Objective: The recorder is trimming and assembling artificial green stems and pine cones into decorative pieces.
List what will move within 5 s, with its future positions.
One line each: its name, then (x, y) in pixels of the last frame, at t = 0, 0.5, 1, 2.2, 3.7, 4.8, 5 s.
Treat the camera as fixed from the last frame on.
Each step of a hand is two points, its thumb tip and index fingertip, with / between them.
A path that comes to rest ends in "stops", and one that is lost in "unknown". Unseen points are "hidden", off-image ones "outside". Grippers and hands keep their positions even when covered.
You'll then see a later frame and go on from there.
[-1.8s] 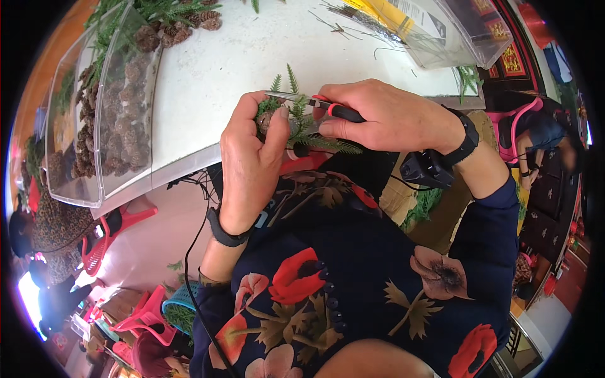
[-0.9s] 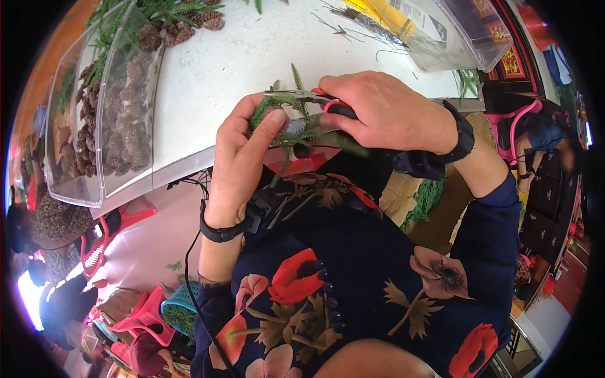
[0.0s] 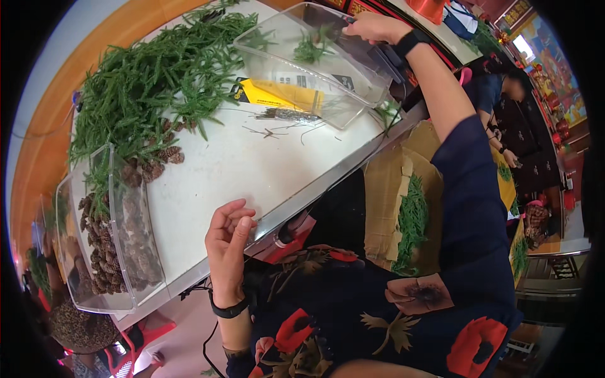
red and black pliers: (351, 22) (269, 178) (260, 169) (264, 140) stops
left hand: (248, 219)/(242, 202) (244, 216)/(235, 201) (130, 226)/(109, 218) (159, 201)/(150, 193) (160, 218)/(149, 211) (165, 158)/(162, 138) (164, 156)/(166, 138)
right hand: (347, 16)/(355, 8) (284, 192)/(276, 169) (267, 180)/(257, 157) (242, 123)/(243, 121) (259, 98)/(261, 100) (207, 108)/(194, 104) (196, 122)/(184, 123)

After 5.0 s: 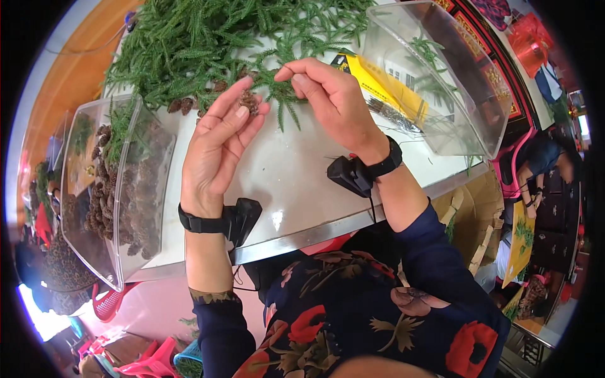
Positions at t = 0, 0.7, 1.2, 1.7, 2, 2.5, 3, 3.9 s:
small brown pine cone: (249, 103) (252, 96) (254, 104) (254, 104) (249, 104) (264, 110) (250, 112) (242, 120)
thin metal wire: (271, 83) (271, 100) (271, 103) (269, 103) (265, 105) (275, 104) (265, 111) (258, 119)
left hand: (243, 108)/(248, 85) (235, 104)/(249, 83) (241, 112)/(246, 89) (246, 113)/(243, 89) (245, 111)/(238, 90) (251, 108)/(254, 94) (232, 107)/(239, 98) (221, 115)/(225, 105)
right hand: (300, 81)/(281, 75) (287, 102)/(283, 95) (284, 107)/(283, 100) (281, 109)/(281, 100) (278, 113)/(280, 106) (283, 107)/(285, 102) (277, 116)/(281, 111) (274, 120)/(273, 114)

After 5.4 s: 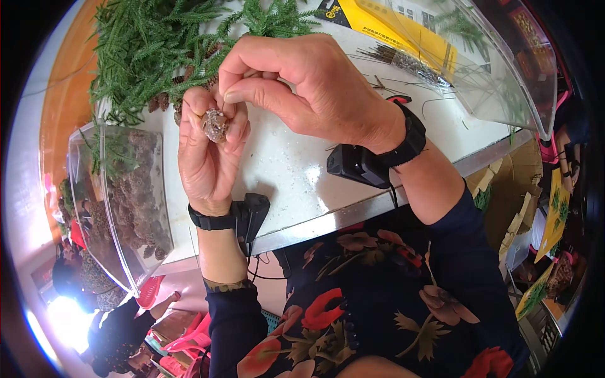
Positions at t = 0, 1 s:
small brown pine cone: (216, 125) (236, 112)
thin metal wire: (222, 107) (239, 88)
left hand: (191, 122)/(194, 108) (224, 106)/(223, 92)

